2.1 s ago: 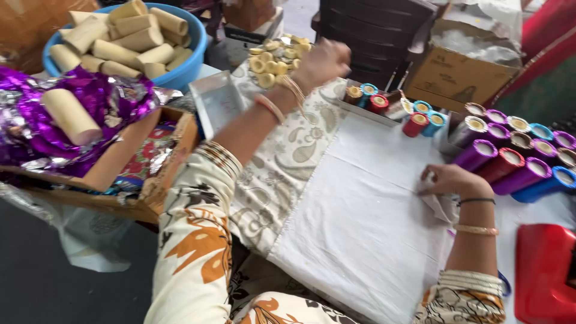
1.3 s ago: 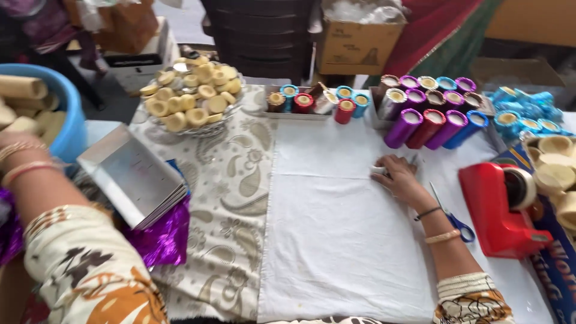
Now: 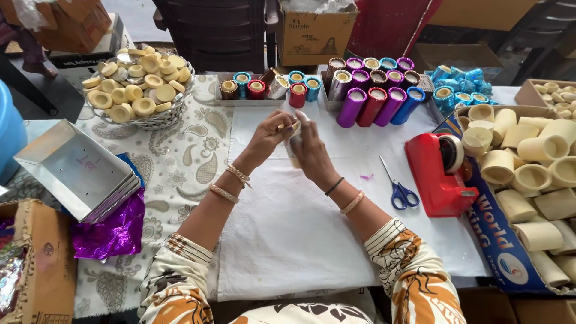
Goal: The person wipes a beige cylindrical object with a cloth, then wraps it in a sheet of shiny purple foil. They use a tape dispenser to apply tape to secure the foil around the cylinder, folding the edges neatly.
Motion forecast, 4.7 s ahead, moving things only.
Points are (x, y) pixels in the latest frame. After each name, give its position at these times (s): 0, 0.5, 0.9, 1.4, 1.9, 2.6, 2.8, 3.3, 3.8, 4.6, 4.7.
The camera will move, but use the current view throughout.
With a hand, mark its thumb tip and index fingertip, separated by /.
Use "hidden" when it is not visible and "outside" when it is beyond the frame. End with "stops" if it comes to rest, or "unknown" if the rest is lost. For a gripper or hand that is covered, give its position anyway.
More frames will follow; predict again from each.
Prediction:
beige cylindrical tube: (293, 144) (303, 147) (295, 135) (288, 139) (270, 123) (287, 138) (279, 131) (280, 131) (280, 120) (289, 133) (282, 133)
small white wiping cloth: (300, 121) (326, 118) (307, 124) (304, 128) (306, 139) (305, 133) (303, 133) (310, 123) (324, 154) (306, 137) (309, 129)
left hand: (294, 129)/(292, 131) (318, 149)/(307, 129) (297, 140)/(294, 122) (296, 159)/(302, 135) (294, 124)/(293, 116) (289, 151)/(291, 132) (293, 140)/(293, 121) (296, 138)/(294, 123) (292, 125)/(289, 108) (297, 141)/(296, 124) (297, 137)/(296, 122)
right hand: (293, 138)/(299, 110) (324, 116)/(320, 113) (303, 137)/(301, 127) (301, 146)/(294, 139) (309, 129)/(306, 124) (305, 145)/(301, 136) (303, 139)/(311, 127) (300, 140)/(300, 135) (321, 149)/(316, 144) (302, 140)/(297, 132) (301, 140)/(298, 130)

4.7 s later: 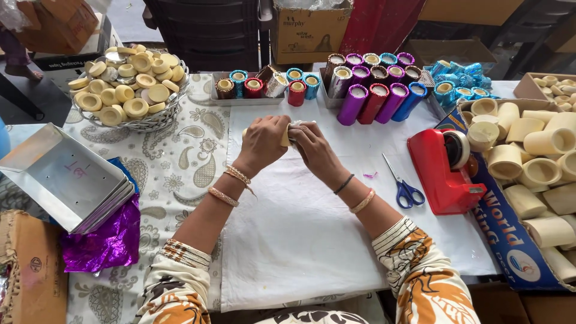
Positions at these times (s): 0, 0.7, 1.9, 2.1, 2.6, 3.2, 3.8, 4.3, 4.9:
beige cylindrical tube: (272, 136) (263, 130) (289, 145) (272, 137) (263, 133) (261, 131) (273, 134) (277, 135) (284, 139)
small white wiping cloth: (300, 131) (300, 142) (303, 138) (305, 155) (300, 143) (293, 142) (304, 135) (291, 119) (294, 169)
left hand: (288, 140)/(286, 125) (287, 128)/(287, 121) (291, 154)/(292, 137) (292, 135)/(295, 131) (284, 130)/(287, 125) (284, 131)/(285, 123) (298, 134)/(293, 120) (281, 111)/(281, 107) (296, 121)/(277, 110)
right hand: (292, 143)/(288, 133) (296, 136)/(303, 124) (299, 143)/(303, 137) (298, 136)/(306, 136) (295, 140)/(302, 130) (293, 147)/(295, 138) (299, 136)/(303, 128) (304, 131)/(297, 122) (299, 141)/(285, 140)

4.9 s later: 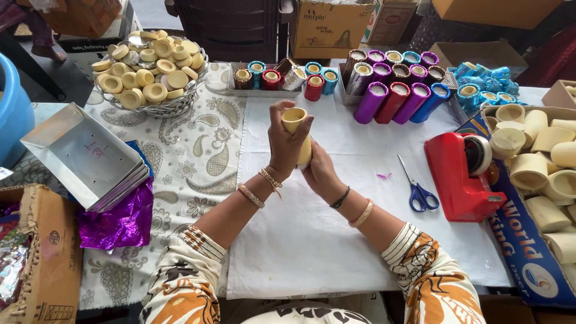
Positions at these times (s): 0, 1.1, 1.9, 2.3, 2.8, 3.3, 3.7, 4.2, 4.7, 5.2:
beige cylindrical tube: (298, 135) (303, 122) (293, 133) stops
small white wiping cloth: (306, 166) (365, 158) (383, 160) (394, 157) (393, 164) stops
left hand: (311, 118)/(293, 106) (322, 131)/(320, 116) (336, 202)/(340, 192) (337, 201)/(340, 194) (338, 199)/(342, 193) (338, 197)/(341, 193) (339, 198)/(341, 193) (337, 198)/(340, 194) (334, 202)/(342, 194) (322, 216)/(319, 212)
right hand: (313, 138)/(298, 136) (370, 150)/(363, 141) (389, 171)/(390, 163) (379, 179)/(374, 166) (410, 208)/(406, 203) (478, 261)/(477, 246) (491, 245)/(491, 235) (472, 208)/(480, 205) (380, 174)/(375, 154) (366, 142)/(369, 133)

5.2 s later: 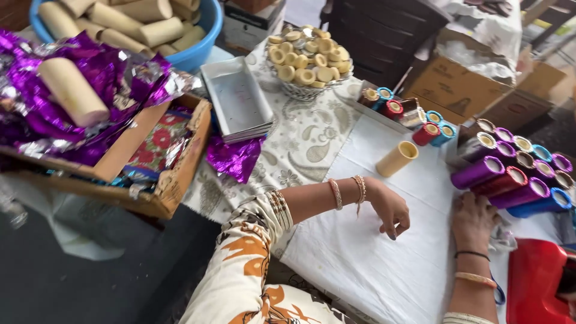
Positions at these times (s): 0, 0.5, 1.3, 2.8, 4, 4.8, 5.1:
left hand: (393, 239)/(390, 235) (327, 221)/(320, 209) (36, 151)/(33, 133) (42, 169)/(51, 149) (46, 140)/(26, 136) (34, 134)/(49, 128) (46, 140)/(40, 133)
right hand: (457, 200)/(463, 193) (467, 192)/(472, 197) (317, 144)/(315, 137) (113, 132)/(100, 117) (94, 156)/(99, 143) (99, 142)/(91, 135) (100, 144)/(96, 134)

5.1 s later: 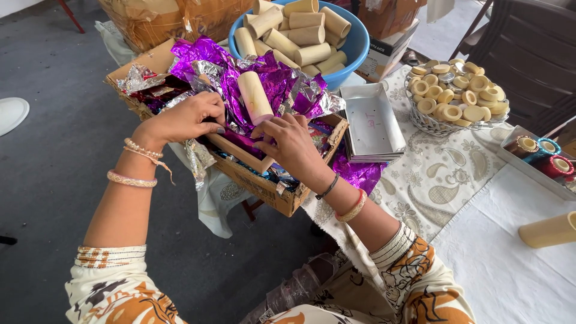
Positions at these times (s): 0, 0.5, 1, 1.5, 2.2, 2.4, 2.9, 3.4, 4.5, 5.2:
shiny purple foil sheet: hidden hidden hidden (217, 119) (202, 126) (201, 131) (226, 140) (248, 125) (377, 169) (265, 175)
left hand: (220, 133)/(218, 127) (219, 133)/(214, 125) (215, 123)/(217, 122) (212, 101)/(210, 94) (202, 141)/(212, 141) (198, 153)/(215, 149) (215, 130)/(220, 125) (186, 113)/(211, 115) (264, 163)/(256, 144) (233, 174)/(242, 169)
right hand: (257, 146)/(256, 137) (253, 149)/(263, 142) (252, 149)/(256, 143) (251, 152)/(249, 147) (246, 151)/(252, 154) (246, 154)/(250, 153) (237, 154)/(240, 143) (287, 116)/(287, 117) (402, 135)/(402, 130) (284, 186)/(274, 177)

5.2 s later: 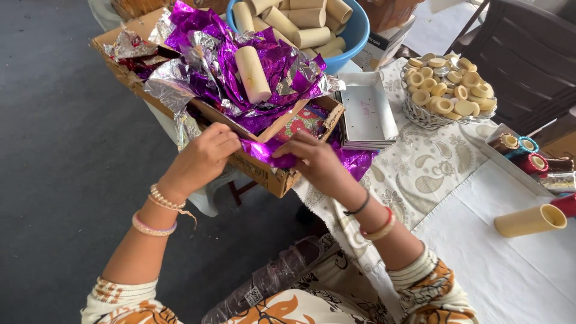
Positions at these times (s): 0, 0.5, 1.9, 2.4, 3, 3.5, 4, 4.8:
left hand: (229, 149)/(239, 144) (240, 147)/(228, 148) (217, 119)/(224, 110) (223, 110)/(220, 105) (225, 109)/(227, 104) (227, 109)/(227, 104) (226, 110)/(227, 107) (235, 102)/(232, 95)
right hand: (282, 163)/(273, 153) (251, 179)/(267, 172) (262, 124)/(246, 94) (255, 123)/(245, 112) (250, 129)/(253, 122) (252, 127)/(267, 121) (257, 118)/(262, 116) (245, 115)/(252, 115)

